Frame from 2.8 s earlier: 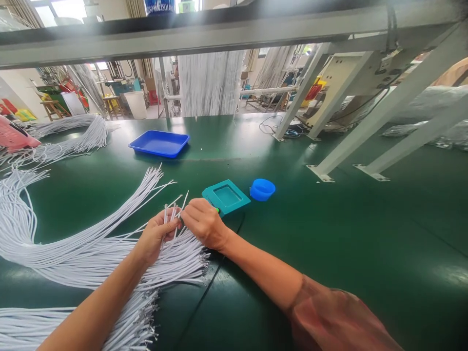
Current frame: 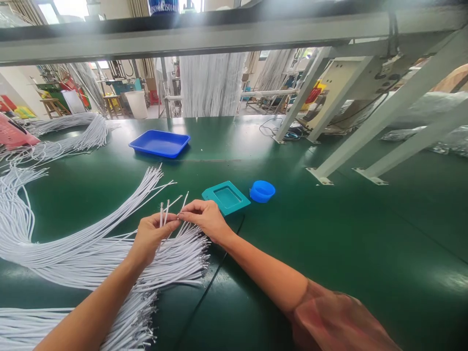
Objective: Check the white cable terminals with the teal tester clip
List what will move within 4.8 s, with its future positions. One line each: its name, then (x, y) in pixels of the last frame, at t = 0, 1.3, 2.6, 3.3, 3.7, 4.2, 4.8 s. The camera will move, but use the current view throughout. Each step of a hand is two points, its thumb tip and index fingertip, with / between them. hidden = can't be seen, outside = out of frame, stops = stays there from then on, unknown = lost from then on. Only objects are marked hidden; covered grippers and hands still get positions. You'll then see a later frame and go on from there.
left hand: (180, 222)/(177, 219) (178, 220)/(179, 223) (182, 223)/(179, 215) (178, 219)/(178, 211) (181, 221)/(184, 228) (180, 223)/(178, 219) (180, 223)/(181, 222)
right hand: (179, 216)/(181, 215) (180, 212)/(179, 217) (192, 211)/(196, 214) (202, 193)/(200, 182) (186, 208)/(184, 210) (180, 215)/(182, 214) (185, 215)/(183, 215)

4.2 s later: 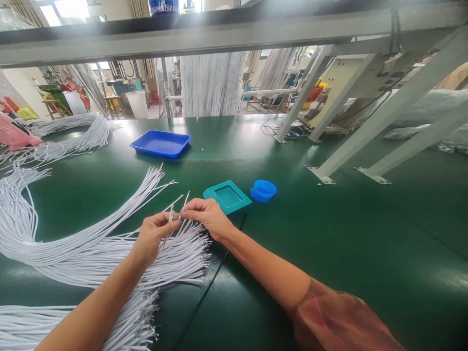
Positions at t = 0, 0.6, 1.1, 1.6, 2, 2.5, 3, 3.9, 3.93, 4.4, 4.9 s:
right hand: (181, 214)/(183, 213) (186, 215)/(184, 215) (189, 220)/(184, 216) (180, 212)/(181, 214) (181, 214)/(180, 217) (183, 215)/(183, 219) (183, 215)/(182, 217) (196, 212)/(198, 215) (196, 211)/(198, 214) (201, 197)/(200, 181) (196, 197)/(192, 193)

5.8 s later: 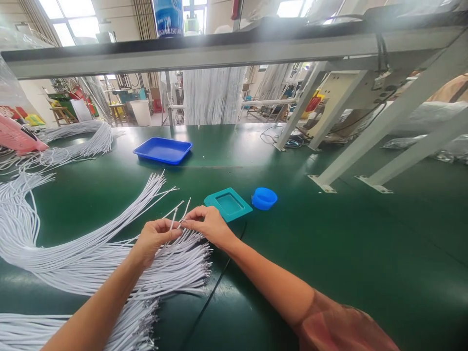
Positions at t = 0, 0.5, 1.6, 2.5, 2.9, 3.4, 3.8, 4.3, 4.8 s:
left hand: (183, 231)/(180, 227) (179, 229)/(178, 229) (181, 227)/(178, 229) (180, 224)/(177, 226) (180, 226)/(181, 221) stops
right hand: (182, 224)/(184, 223) (182, 226)/(180, 220) (179, 219)/(178, 220) (183, 212)/(181, 222) (182, 223)/(182, 229) (185, 219)/(183, 220) (196, 218)/(196, 220) (195, 216)/(195, 213) (205, 201)/(203, 189)

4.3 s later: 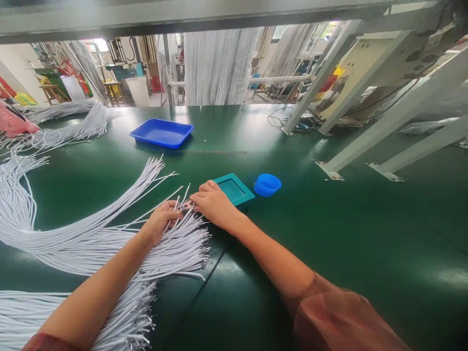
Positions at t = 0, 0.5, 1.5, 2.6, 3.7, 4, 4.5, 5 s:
small bunch of white cables: (175, 212) (170, 213) (170, 216) (175, 219) (170, 218) (173, 222) (176, 216) (176, 216)
left hand: (183, 214)/(181, 207) (180, 212)/(180, 203) (181, 217)/(180, 210) (184, 224)/(183, 224) (177, 211)/(175, 214) (178, 214)/(178, 211) (181, 213)/(179, 204) (181, 214)/(182, 206)
right hand: (193, 202)/(193, 199) (205, 187)/(202, 174) (180, 206)/(181, 207) (189, 217)/(189, 221) (178, 206)/(178, 213) (180, 207)/(182, 213) (195, 204)/(196, 207) (194, 203)/(197, 207)

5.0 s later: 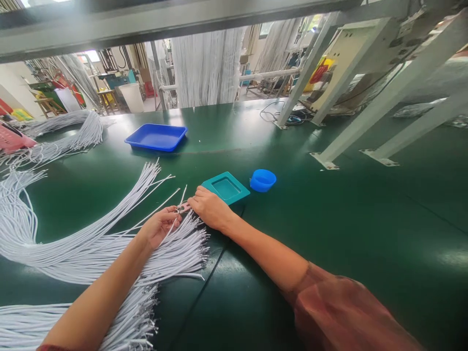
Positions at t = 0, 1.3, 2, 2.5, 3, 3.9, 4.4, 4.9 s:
small bunch of white cables: (175, 218) (168, 221) (160, 206) (161, 192) (168, 211) (166, 215) (161, 215) (160, 217)
left hand: (179, 217)/(179, 208) (172, 217)/(175, 212) (164, 209)/(166, 200) (172, 186)/(172, 184) (176, 208)/(178, 212) (177, 211)/(174, 209) (177, 212)/(175, 212) (179, 214)/(176, 215)
right hand: (191, 205)/(194, 209) (217, 180)/(212, 172) (254, 178)/(260, 176) (251, 161)/(250, 166) (180, 202)/(177, 200) (181, 202)/(179, 201) (177, 207)/(178, 204) (179, 206)/(179, 207)

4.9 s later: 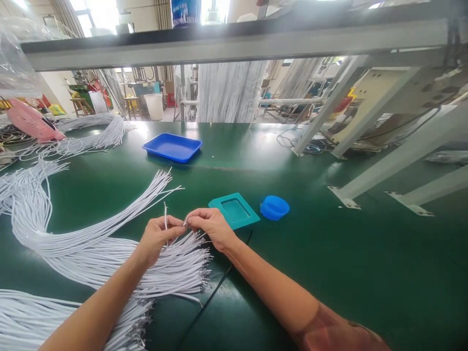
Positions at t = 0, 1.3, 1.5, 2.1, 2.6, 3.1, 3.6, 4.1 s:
left hand: (186, 228)/(183, 228) (184, 227)/(182, 230) (185, 227)/(183, 228) (183, 224)/(181, 226) (184, 226)/(183, 227) (185, 226)/(187, 214) (184, 227)/(185, 217) (185, 229)/(182, 219)
right hand: (188, 220)/(187, 221) (187, 228)/(182, 220) (184, 221)/(184, 221) (186, 221)/(184, 225) (188, 221)/(187, 224) (191, 208)/(186, 218) (188, 221)/(187, 225) (198, 222)/(197, 222)

